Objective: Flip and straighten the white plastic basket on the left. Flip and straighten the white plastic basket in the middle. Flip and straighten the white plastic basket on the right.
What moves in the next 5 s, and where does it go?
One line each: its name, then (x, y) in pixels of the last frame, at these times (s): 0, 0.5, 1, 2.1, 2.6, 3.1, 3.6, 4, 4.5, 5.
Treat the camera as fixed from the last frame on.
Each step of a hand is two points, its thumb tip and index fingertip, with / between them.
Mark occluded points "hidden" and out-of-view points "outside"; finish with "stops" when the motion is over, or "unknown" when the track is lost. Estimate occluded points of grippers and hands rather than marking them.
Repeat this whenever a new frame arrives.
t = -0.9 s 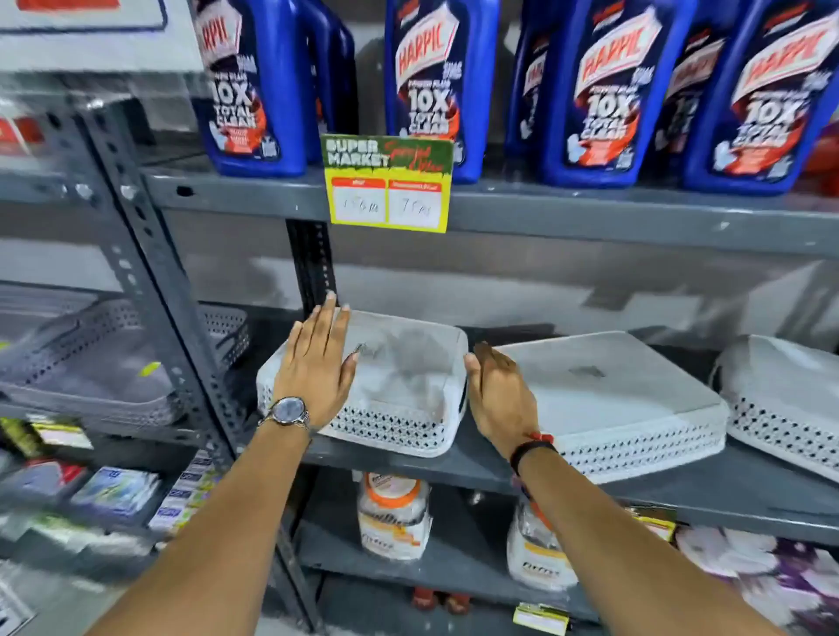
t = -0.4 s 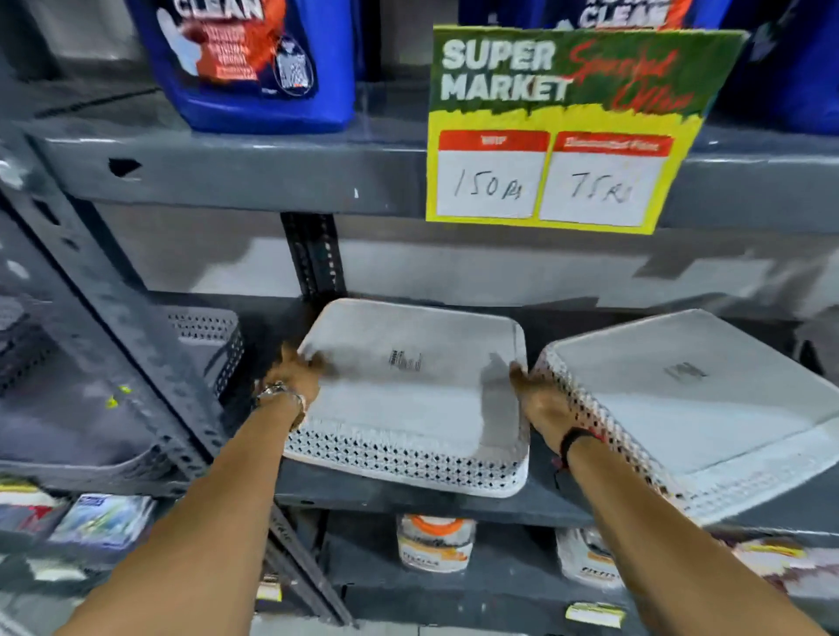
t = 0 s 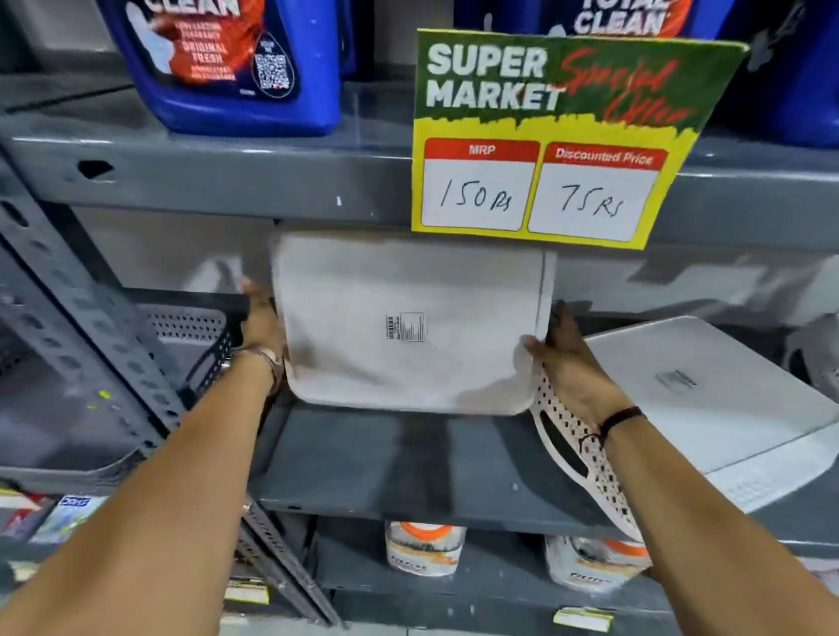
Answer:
white perforated plastic basket: (409, 323) (422, 395) (409, 413) (431, 404) stops
white perforated plastic basket: (688, 413) (688, 413) (688, 413) (681, 423) (712, 343) (699, 409) (678, 417) (690, 425) (671, 422) (671, 422)
white perforated plastic basket: (818, 351) (818, 351) (818, 351) (818, 351) (818, 351) (818, 351) (818, 351) (818, 351) outside outside
left hand: (235, 274)/(268, 299) (286, 364)/(294, 367) (270, 408)/(263, 404) (620, 395)/(594, 403) (569, 300)/(551, 314) (573, 378)/(558, 384) (558, 382)/(542, 380) (594, 375)/(583, 357) outside outside/(823, 359)
right hand: (520, 349)/(518, 311) (549, 375)/(544, 385) (534, 418)/(535, 421) (762, 360)/(762, 367) outside/(821, 320) outside (825, 399)/(805, 377) outside/(831, 387) outside outside

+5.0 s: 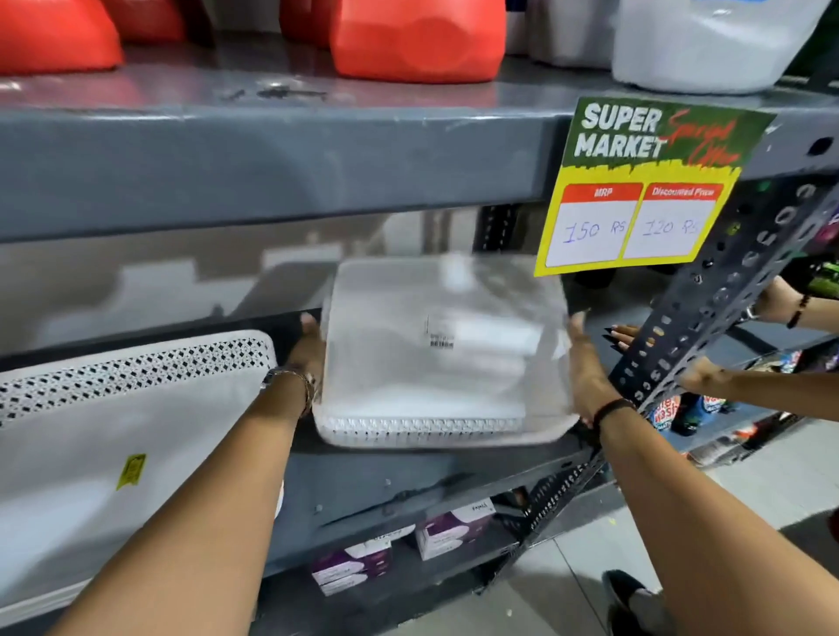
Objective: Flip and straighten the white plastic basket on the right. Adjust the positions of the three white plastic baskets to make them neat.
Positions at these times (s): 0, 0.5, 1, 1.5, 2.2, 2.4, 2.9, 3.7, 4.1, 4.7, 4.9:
white perforated plastic basket: (118, 469) (118, 469) (118, 469) (115, 468) (133, 465) (137, 459) (141, 435) (131, 469) stops
white perforated plastic basket: (446, 349) (439, 388) (433, 388) (452, 378) (452, 378) (452, 378) (436, 364) (428, 388) (414, 392) (400, 399) (393, 402)
left hand: (305, 309)/(322, 337) (283, 385)/(291, 402) (291, 382)/(280, 368) outside outside outside outside outside outside outside outside
right hand: (574, 300)/(559, 319) (549, 341)/(551, 347) (554, 353)/(554, 352) (260, 401)/(295, 361) (286, 409)/(281, 355) (288, 403)/(281, 353) (284, 387)/(276, 339) (266, 399)/(274, 363) (259, 398)/(272, 366) stops

